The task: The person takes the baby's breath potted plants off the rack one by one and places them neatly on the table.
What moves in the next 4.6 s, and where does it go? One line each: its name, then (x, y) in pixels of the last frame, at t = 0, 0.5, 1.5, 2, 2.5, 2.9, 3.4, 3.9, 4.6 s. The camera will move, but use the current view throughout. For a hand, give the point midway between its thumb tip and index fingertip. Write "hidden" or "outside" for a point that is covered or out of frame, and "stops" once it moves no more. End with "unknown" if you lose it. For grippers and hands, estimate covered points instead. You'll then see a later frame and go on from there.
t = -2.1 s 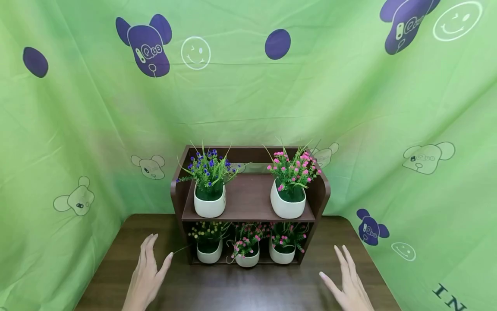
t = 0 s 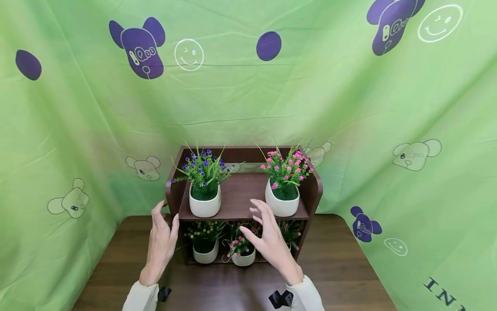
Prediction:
blue flower plant in white pot: (205, 190) (205, 190) (205, 190) (205, 190) (206, 188) (206, 189) (210, 190) (213, 194) (227, 200)
right hand: (259, 213) (244, 202) (226, 193) (221, 192) (221, 194) (222, 195) (225, 196) (229, 200) (242, 207)

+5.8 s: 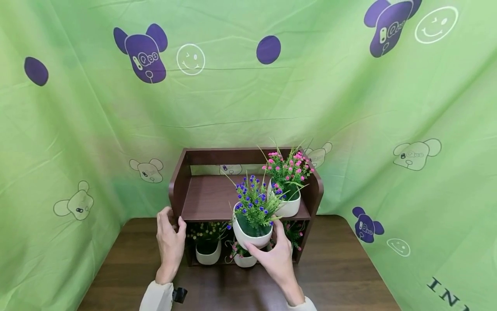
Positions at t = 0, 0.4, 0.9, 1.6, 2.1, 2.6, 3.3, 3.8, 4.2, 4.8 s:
blue flower plant in white pot: (254, 219) (259, 226) (272, 236) (290, 247) (303, 254) (314, 260) (331, 266) (339, 270) (341, 276) (339, 282)
right hand: (268, 228) (274, 234) (287, 246) (305, 261) (319, 267) (327, 274) (344, 280) (352, 282) (355, 286) (356, 292)

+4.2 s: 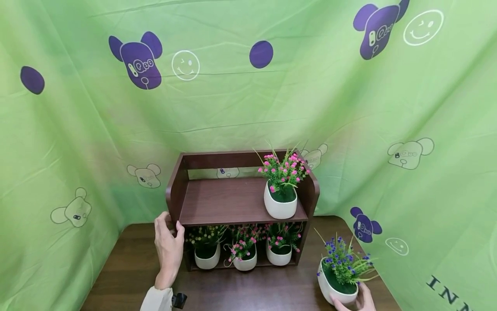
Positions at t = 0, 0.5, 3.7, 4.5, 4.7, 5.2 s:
blue flower plant in white pot: (340, 276) (338, 282) hidden (340, 289) stops

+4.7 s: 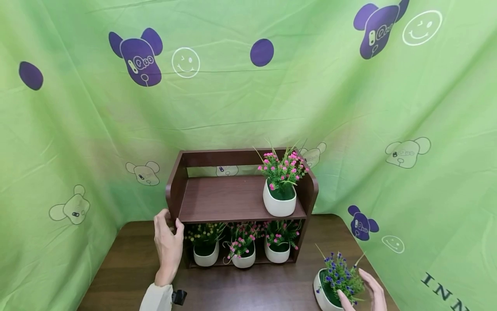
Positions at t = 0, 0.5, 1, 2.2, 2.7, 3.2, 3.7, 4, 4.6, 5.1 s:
right hand: (363, 282) (348, 256) (331, 236) (306, 209) (303, 206) (299, 200) (297, 196) stops

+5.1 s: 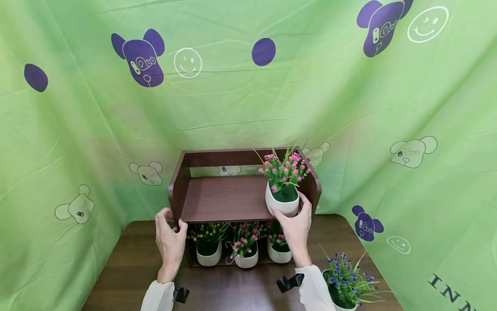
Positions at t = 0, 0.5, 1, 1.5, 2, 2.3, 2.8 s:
pink flower plant in white pot: (283, 190) (286, 195) (290, 204) (298, 217) (305, 230) (308, 237) (310, 253)
right hand: (298, 199) (301, 203) (306, 212) (314, 230) (321, 244) (323, 254) (325, 268)

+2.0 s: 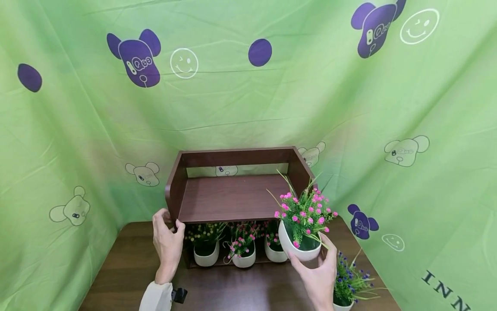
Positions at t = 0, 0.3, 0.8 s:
pink flower plant in white pot: (302, 229) (305, 236) (307, 252)
right hand: (318, 243) (320, 252) (322, 266)

